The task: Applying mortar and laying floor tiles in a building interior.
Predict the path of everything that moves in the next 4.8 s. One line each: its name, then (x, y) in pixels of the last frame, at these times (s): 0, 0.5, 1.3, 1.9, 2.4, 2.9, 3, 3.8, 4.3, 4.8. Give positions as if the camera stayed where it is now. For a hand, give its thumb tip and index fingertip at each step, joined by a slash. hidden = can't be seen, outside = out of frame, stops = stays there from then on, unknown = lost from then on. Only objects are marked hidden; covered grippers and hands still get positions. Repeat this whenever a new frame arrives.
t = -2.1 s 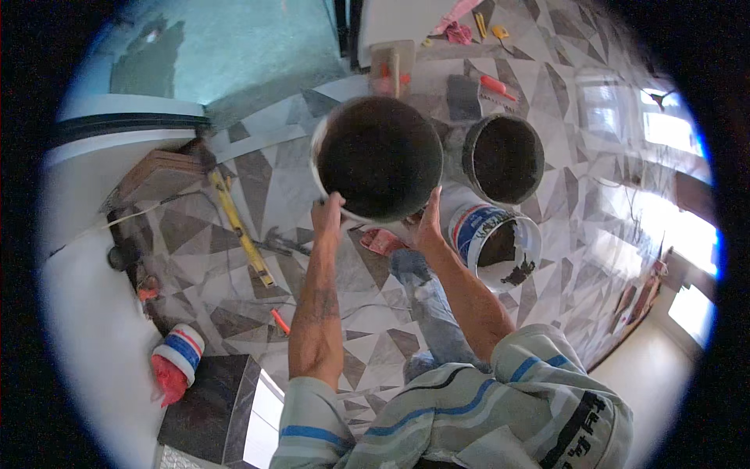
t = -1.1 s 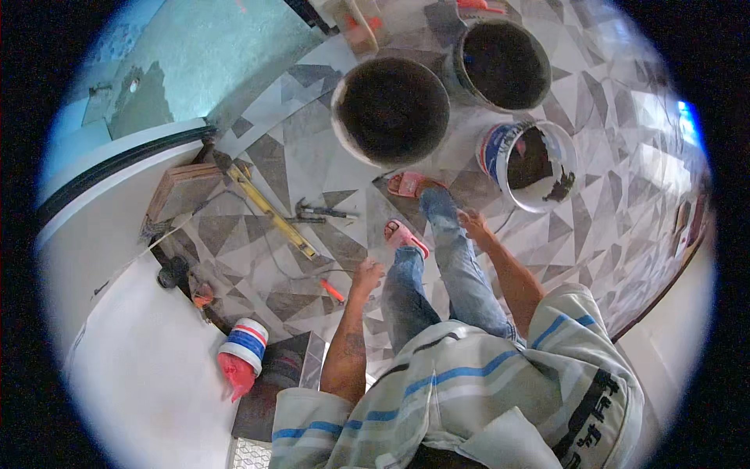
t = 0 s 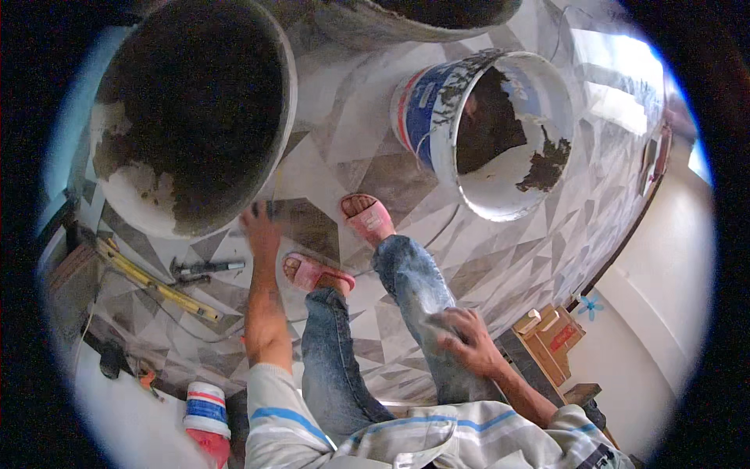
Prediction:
white water bucket with blue and red label: (492, 132) (487, 131) (479, 132) (450, 250) (265, 415) (117, 362) (90, 315) (80, 160) (85, 194) (107, 228)
left hand: (277, 221)/(263, 200) (289, 317)/(274, 307) (328, 290)/(318, 276) (341, 403)/(337, 396) (221, 447)/(240, 423) (124, 415)/(126, 402) (106, 381)/(112, 370) (54, 215)/(64, 221) (57, 228)/(64, 231) (83, 259)/(90, 257)
right hand: (440, 343)/(439, 318) (542, 172)/(525, 163) (500, 206)/(495, 205) (519, 315)/(520, 300) outside (131, 395)/(117, 358) (86, 347)/(81, 309) (72, 195)/(82, 168) (87, 259)/(98, 224) (113, 288)/(123, 260)

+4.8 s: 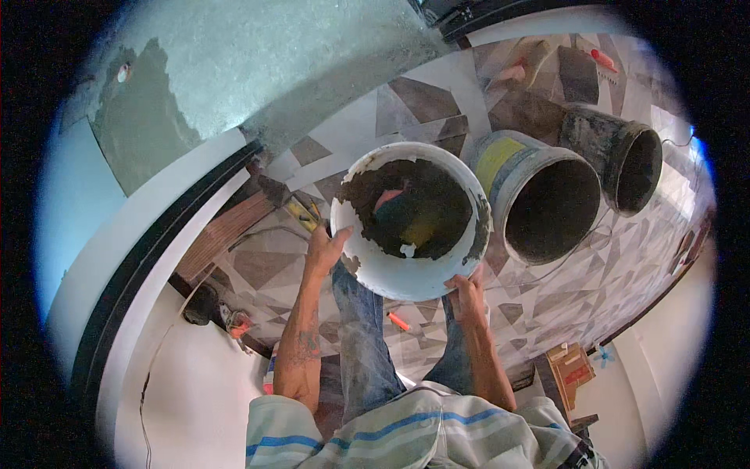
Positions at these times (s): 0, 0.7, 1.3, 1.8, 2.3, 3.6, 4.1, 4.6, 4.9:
white water bucket with blue and red label: (410, 220) (403, 226) (413, 224) (417, 208) (416, 207) (428, 219) (418, 218) (414, 215) (411, 215)
yellow sponge: (422, 230) (425, 220) (428, 213) (418, 194) (386, 64) (254, 166) (348, 88) (432, 199) (415, 214)
left hand: (349, 231)/(342, 229) (428, 242)/(423, 230) (422, 220)/(422, 205) (406, 199)/(421, 168) (383, 67)/(391, 40) (271, 147)/(261, 152) (350, 71)/(352, 67) (423, 213)/(434, 191) (419, 211)/(424, 195)
right hand: (456, 278)/(463, 260) (442, 287)/(454, 271) (447, 283)/(457, 263) (462, 266)/(469, 244) (465, 263)/(474, 248) (483, 267)/(479, 259) (474, 265)/(479, 258) (476, 259)/(479, 261) (473, 261)/(475, 255)

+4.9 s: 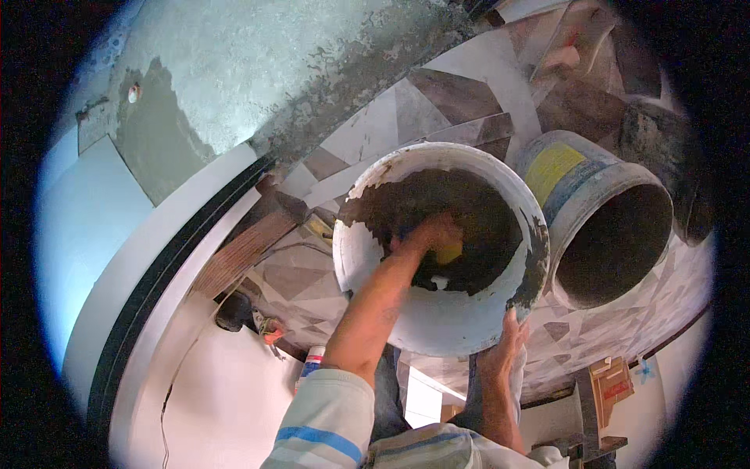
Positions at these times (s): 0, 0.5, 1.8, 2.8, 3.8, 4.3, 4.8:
yellow sponge: (446, 244) (444, 206) (271, 148) (272, 182) (458, 216) (455, 221) (199, 29)
left hand: (454, 236)/(461, 214) (445, 218)/(456, 173) (271, 127)/(266, 127) (282, 159)/(274, 157) (456, 230)/(471, 202) (451, 229)/(466, 197) (196, 29)/(207, 27)

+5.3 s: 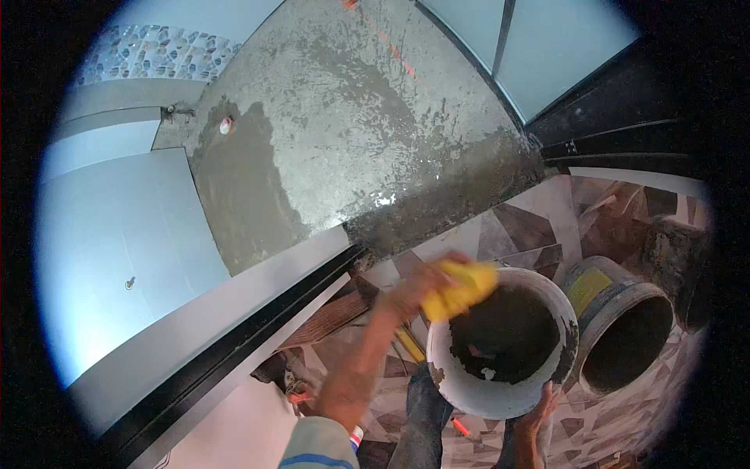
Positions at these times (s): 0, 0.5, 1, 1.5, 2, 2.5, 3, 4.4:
yellow sponge: (461, 290) (428, 254) (391, 215) (248, 196) (290, 174) (496, 183) (404, 249) (368, 260)
left hand: (458, 276)/(469, 259) (505, 315)/(510, 302) (376, 204)/(386, 191) (228, 185)/(245, 175) (273, 169)/(284, 159) (508, 173)/(502, 166) (403, 243)/(401, 238) (370, 247)/(366, 242)
right hand: (543, 394)/(560, 387) (550, 384)/(552, 380) (550, 381)/(557, 377) (554, 384)/(560, 381) (552, 389)/(551, 380) (551, 391)/(544, 382) (555, 390)/(546, 381) (551, 385)/(545, 377)

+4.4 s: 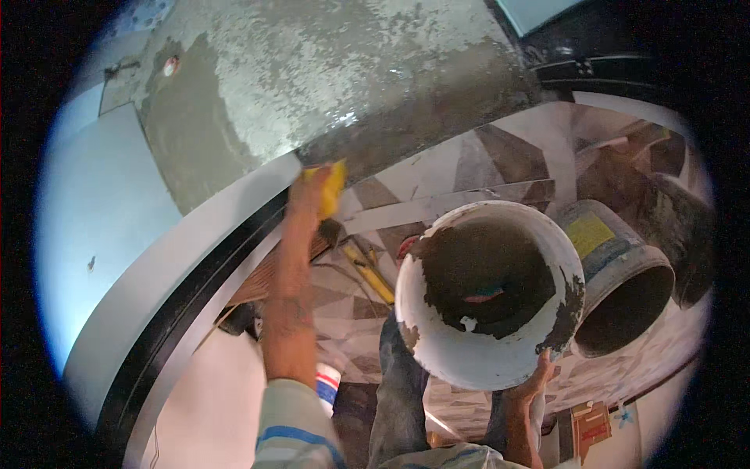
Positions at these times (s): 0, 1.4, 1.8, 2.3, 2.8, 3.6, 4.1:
white water bucket with blue and red label: (490, 294) (505, 334) (546, 411) (590, 392) (609, 344) (617, 385) (617, 385)
yellow sponge: (327, 189) (454, 312) (454, 312) (454, 312) (454, 312) hidden hidden
left hand: (325, 175)/(320, 168) (451, 276)/(432, 260) (454, 374)/(440, 361) (580, 370)/(573, 360) (624, 341)/(617, 323) (444, 318)/(434, 297) (378, 223)/(369, 202)
right hand: (548, 354)/(539, 339) (502, 356)/(508, 348) (521, 401)/(526, 387) (573, 398)/(572, 393) (610, 367)/(604, 354) outside/(658, 462) unknown

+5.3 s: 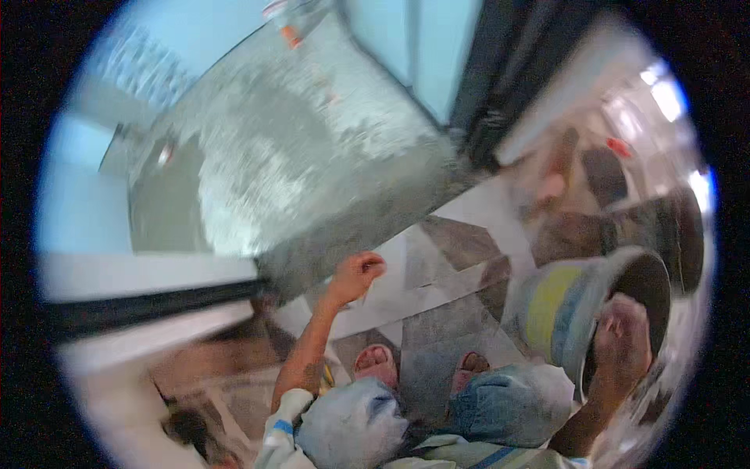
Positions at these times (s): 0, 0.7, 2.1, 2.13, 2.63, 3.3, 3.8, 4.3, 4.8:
pointed trowel with orange handle: outside outside outside outside outside (319, 350) (388, 198) (397, 304) (412, 299)
left hand: (380, 264)/(379, 263) outside outside outside outside (352, 369)/(350, 363) (389, 264)/(387, 254) (370, 337)/(360, 322) (375, 330)/(370, 317)
right hand: (611, 319)/(620, 300) (373, 305)/(368, 289) (398, 226)/(408, 218) (397, 230)/(408, 223) (384, 262)/(395, 255) (647, 249)/(653, 234) (659, 395)/(668, 388) (697, 323)/(696, 315) (677, 332)/(681, 320)

